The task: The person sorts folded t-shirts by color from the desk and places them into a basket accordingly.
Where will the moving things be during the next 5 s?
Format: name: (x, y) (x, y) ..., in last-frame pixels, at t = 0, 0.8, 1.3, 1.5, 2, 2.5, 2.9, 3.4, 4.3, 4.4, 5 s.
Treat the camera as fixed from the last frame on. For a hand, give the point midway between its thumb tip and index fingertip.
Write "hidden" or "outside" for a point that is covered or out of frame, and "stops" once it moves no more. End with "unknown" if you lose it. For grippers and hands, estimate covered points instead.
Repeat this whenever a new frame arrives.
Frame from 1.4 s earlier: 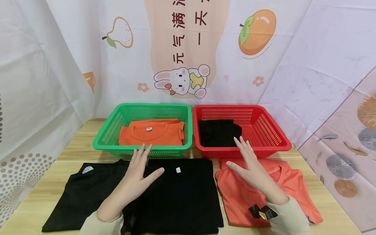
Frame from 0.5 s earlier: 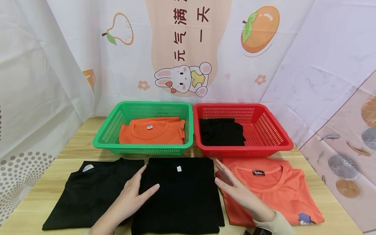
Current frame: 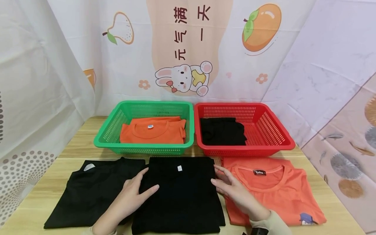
folded black t-shirt with small square tag: (179, 193) (184, 195) (185, 196) (185, 196) (187, 193) (190, 190) (193, 188) (199, 181) (208, 157) (209, 155) (213, 147)
left hand: (151, 179) (155, 182) (160, 191) (161, 192) (160, 189) (162, 186) (163, 183) (168, 173) (176, 149) (177, 147) (184, 138)
right hand: (213, 174) (208, 185) (206, 187) (207, 187) (211, 184) (215, 180) (219, 176) (226, 165) (237, 141) (238, 139) (245, 136)

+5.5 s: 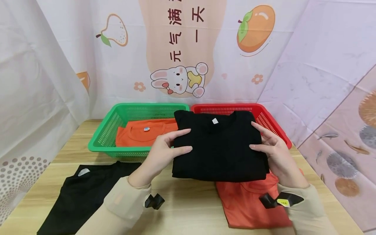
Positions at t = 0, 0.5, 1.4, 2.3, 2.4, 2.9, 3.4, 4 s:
folded black t-shirt with small square tag: (219, 146) (224, 134) (227, 125) (231, 124) (231, 123) (230, 125) (230, 126) (228, 131)
left hand: (190, 138) (193, 129) (196, 120) (201, 118) stops
right hand: (251, 132) (254, 123) (253, 111) (255, 110) (255, 110) (255, 114) (256, 114) (261, 118)

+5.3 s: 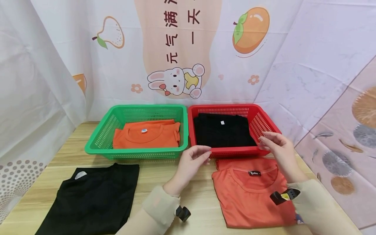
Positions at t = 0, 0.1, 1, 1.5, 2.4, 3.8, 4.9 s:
folded coral t-shirt with cartoon print: (261, 193) (261, 193) (261, 193) (261, 193) (261, 193) (251, 197) (237, 197)
left hand: (210, 153) (210, 156) (209, 167) (210, 172) (213, 177) (223, 185) (210, 190)
right hand: (262, 136) (265, 138) (285, 153) (291, 162) (289, 175) (271, 181) (259, 185)

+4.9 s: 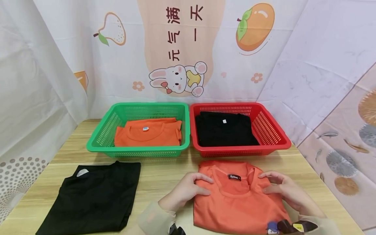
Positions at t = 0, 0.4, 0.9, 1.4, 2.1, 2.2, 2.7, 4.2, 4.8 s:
folded coral t-shirt with cartoon print: (239, 197) (231, 197) (224, 195) (217, 194) (208, 183) (206, 179) (194, 156) (171, 127) (163, 125)
left hand: (212, 190) (204, 188) (195, 190) (189, 187) (175, 170) (173, 166) (160, 142) (139, 114) (133, 112)
right hand: (261, 185) (255, 185) (244, 181) (242, 177) (237, 161) (235, 157) (225, 137) (197, 107) (188, 110)

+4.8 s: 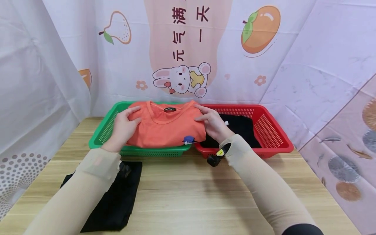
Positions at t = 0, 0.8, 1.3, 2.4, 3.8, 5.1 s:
folded coral t-shirt with cartoon print: (166, 125) (155, 123) (152, 125) (150, 133) stops
left hand: (137, 111) (126, 108) (123, 111) (125, 117) (120, 138) (104, 170)
right hand: (192, 110) (180, 110) (176, 115) (188, 112) (185, 129) (158, 162)

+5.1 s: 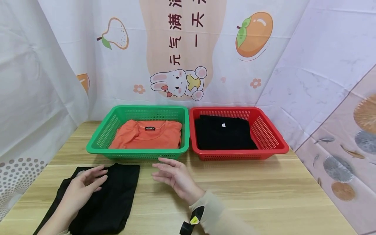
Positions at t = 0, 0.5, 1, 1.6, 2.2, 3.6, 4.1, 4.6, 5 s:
folded black t-shirt with larger white label: (98, 200) (98, 200) (98, 200) (94, 196) (98, 196) (125, 197) (134, 196) (140, 194) (141, 192)
left hand: (102, 173) (96, 175) (85, 178) (67, 182) (73, 182) (110, 186) (109, 197) (113, 195) (114, 191)
right hand: (155, 164) (147, 177) (144, 185) (145, 186) (144, 187) (147, 186) (155, 185) (161, 183) (164, 181)

